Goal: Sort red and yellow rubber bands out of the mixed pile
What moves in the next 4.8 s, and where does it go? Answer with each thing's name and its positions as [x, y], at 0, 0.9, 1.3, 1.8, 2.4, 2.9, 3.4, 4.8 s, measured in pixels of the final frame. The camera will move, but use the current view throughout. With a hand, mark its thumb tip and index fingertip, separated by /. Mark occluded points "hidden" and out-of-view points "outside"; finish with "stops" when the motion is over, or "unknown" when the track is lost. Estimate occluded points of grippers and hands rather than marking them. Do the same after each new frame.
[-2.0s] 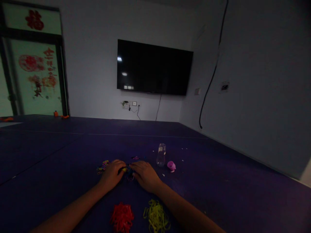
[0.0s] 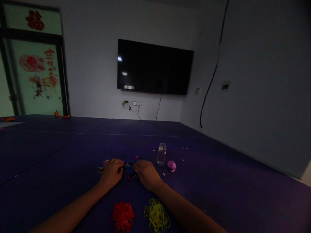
small bunch of yellow rubber bands: hidden [125, 170] [126, 171] [126, 169] [129, 175] stops
left hand: [121, 168]/[127, 167] [124, 169]/[128, 170] [126, 172]/[128, 172] [127, 168]/[132, 167] [130, 174]/[135, 176] [131, 173]/[134, 173] [129, 172]/[133, 173] [130, 175]/[131, 176]
right hand: [136, 171]/[132, 169] [134, 175]/[133, 173] [135, 173]/[134, 172] [136, 171]/[132, 168] [136, 171]/[133, 170] [135, 173]/[133, 174] [134, 173]/[132, 173] [133, 176]/[132, 177]

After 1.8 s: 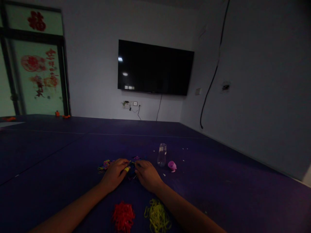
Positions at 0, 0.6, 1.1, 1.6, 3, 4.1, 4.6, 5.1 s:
small bunch of yellow rubber bands: [127, 170] [130, 175] [130, 175] [129, 173] [129, 174] [130, 175] [129, 175] [128, 172]
left hand: [127, 168]/[132, 167] [130, 174]/[135, 176] [131, 174]/[135, 173] [130, 172]/[133, 173] [131, 175]/[131, 176] [131, 176]/[131, 177] [131, 175]/[131, 177] [131, 171]/[129, 175]
right hand: [136, 172]/[133, 169] [136, 172]/[134, 170] [135, 173]/[134, 174] [134, 174]/[132, 173] [134, 176]/[133, 178] [133, 178]/[132, 181] [132, 180]/[131, 182] [133, 178]/[131, 179]

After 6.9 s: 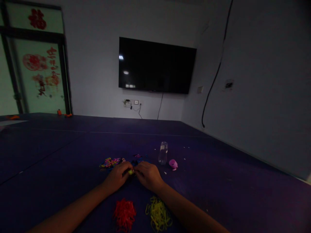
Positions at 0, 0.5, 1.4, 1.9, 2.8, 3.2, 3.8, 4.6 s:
small bunch of yellow rubber bands: [130, 172] [131, 172] [155, 208] [155, 208] hidden hidden hidden hidden
pile of multicolored rubber bands: [122, 161] [122, 161] [122, 161] [122, 161] [122, 161] [122, 161] [122, 161] [125, 167]
left hand: [132, 171]/[132, 174] [132, 170]/[133, 174] [150, 207]/[155, 212] [153, 208]/[163, 211] [146, 205]/[158, 208] [149, 210]/[159, 215] outside [108, 159]/[108, 158]
right hand: [136, 172]/[133, 171] [137, 170]/[134, 170] [136, 169]/[133, 168] [135, 169]/[133, 170] [135, 170]/[133, 171] [135, 169]/[132, 169] [140, 164]/[136, 163] [141, 165]/[138, 165]

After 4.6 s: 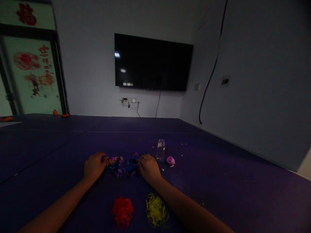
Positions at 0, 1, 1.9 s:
left hand: [105, 158]/[106, 157] [115, 152]/[118, 159] [110, 172]/[106, 173]

